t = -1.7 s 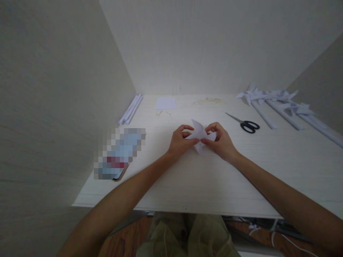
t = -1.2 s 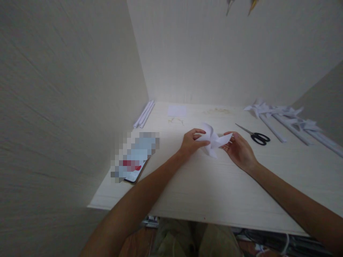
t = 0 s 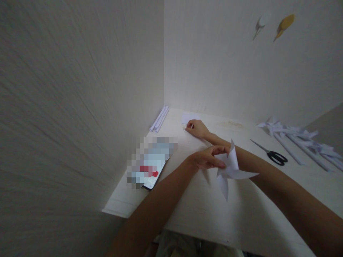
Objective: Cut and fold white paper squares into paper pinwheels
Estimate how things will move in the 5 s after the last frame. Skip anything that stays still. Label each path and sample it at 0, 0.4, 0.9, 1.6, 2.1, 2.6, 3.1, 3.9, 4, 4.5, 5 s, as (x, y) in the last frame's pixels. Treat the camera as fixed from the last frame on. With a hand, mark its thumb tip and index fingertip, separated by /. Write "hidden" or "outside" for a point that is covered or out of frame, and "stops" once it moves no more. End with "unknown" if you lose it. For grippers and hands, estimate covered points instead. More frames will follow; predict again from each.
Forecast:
white folded paper pinwheel: (230, 168) (231, 169) (232, 157) (222, 142) (226, 147) stops
thin wooden toothpick: hidden (186, 128) (223, 132) (239, 144) (231, 152) stops
left hand: (225, 170)/(229, 156) (226, 171)/(230, 157) (228, 160)/(226, 148) (224, 145)/(212, 139) (227, 149)/(217, 142) (227, 150)/(219, 143) stops
right hand: (187, 129)/(189, 130) (188, 127)/(188, 129) (223, 134)/(224, 133) (242, 150)/(239, 148) (234, 155)/(229, 155) (233, 155)/(229, 156) (232, 154)/(228, 156) stops

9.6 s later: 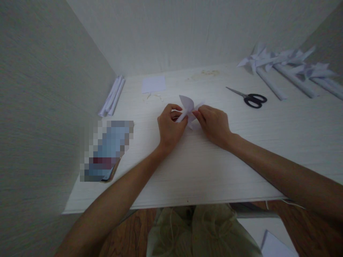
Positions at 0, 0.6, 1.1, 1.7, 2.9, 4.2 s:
right hand: (193, 111)/(198, 120) (192, 114)/(201, 123) (194, 116)/(197, 119) (195, 115)/(199, 119) (191, 116)/(199, 122) (191, 118)/(197, 123)

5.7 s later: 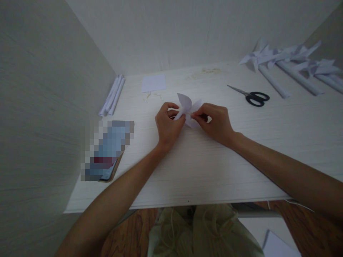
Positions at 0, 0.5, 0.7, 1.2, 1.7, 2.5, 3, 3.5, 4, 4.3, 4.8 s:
right hand: (193, 116)/(197, 122) (193, 115)/(200, 121) (192, 116)/(199, 122) (192, 117)/(198, 121) (188, 119)/(198, 123) (190, 121)/(189, 124) (192, 116)/(196, 121) stops

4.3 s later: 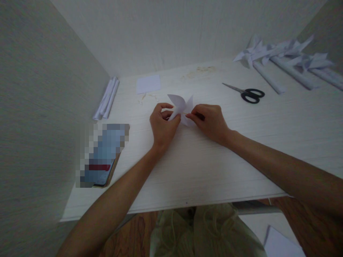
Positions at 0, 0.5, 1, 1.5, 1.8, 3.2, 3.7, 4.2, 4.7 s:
left hand: (179, 116)/(173, 109) (179, 116)/(175, 108) (180, 116)/(175, 108) (180, 116)/(175, 105) (180, 116)/(175, 105) (181, 117)/(172, 101) (181, 116)/(174, 103) (180, 117)/(175, 106) (180, 117)/(175, 106)

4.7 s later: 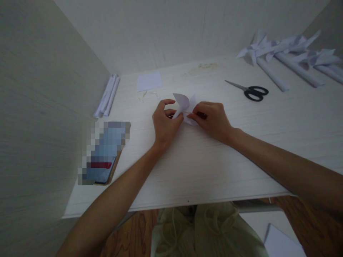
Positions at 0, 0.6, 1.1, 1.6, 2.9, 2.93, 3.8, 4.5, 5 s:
right hand: (188, 115)/(194, 120) (187, 112)/(191, 116) (187, 113)/(196, 121) (190, 113)/(191, 114) (187, 115)/(194, 121) (187, 115)/(194, 121) (188, 112)/(195, 120) stops

